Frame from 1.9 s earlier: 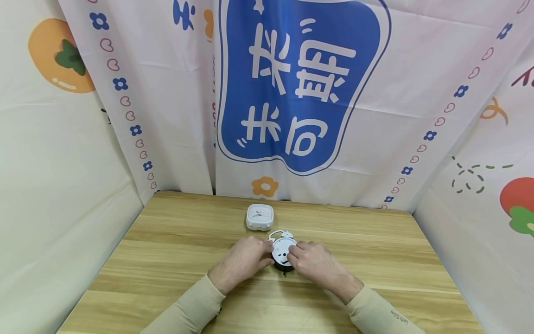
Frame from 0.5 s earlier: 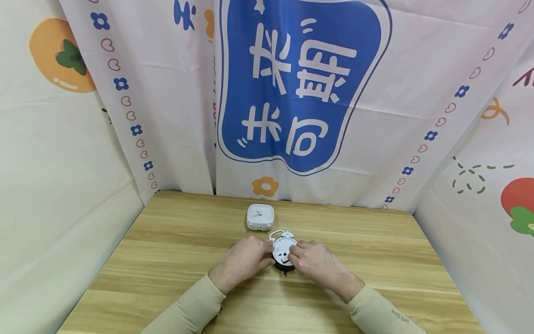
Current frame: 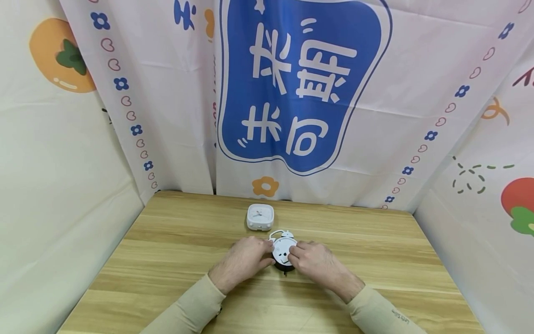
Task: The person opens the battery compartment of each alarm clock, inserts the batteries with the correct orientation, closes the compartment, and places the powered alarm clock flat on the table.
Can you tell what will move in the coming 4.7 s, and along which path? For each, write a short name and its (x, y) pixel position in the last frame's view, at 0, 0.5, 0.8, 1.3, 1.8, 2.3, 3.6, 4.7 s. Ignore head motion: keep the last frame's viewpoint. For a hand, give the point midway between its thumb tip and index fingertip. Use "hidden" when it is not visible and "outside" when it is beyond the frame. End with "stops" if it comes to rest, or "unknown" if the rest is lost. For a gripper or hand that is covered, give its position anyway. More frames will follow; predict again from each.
left hand: (264, 259) (264, 260) (264, 260) (265, 259) (266, 258) (266, 257) (266, 255) (261, 241)
right hand: (289, 255) (290, 255) (290, 256) (290, 257) (287, 252) (290, 257) (285, 259) (278, 250)

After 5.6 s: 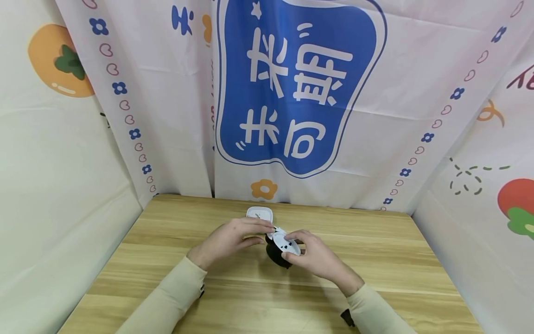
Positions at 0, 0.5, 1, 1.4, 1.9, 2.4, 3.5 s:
black twin-bell alarm clock: (281, 249) (279, 249) (279, 242) (278, 243) (279, 245) (283, 241) (304, 234)
left hand: (260, 237) (263, 239) (263, 232) (266, 232) (268, 234) (264, 227) (261, 228)
right hand: (276, 245) (275, 245) (278, 240) (277, 244) (277, 244) (281, 238) (305, 226)

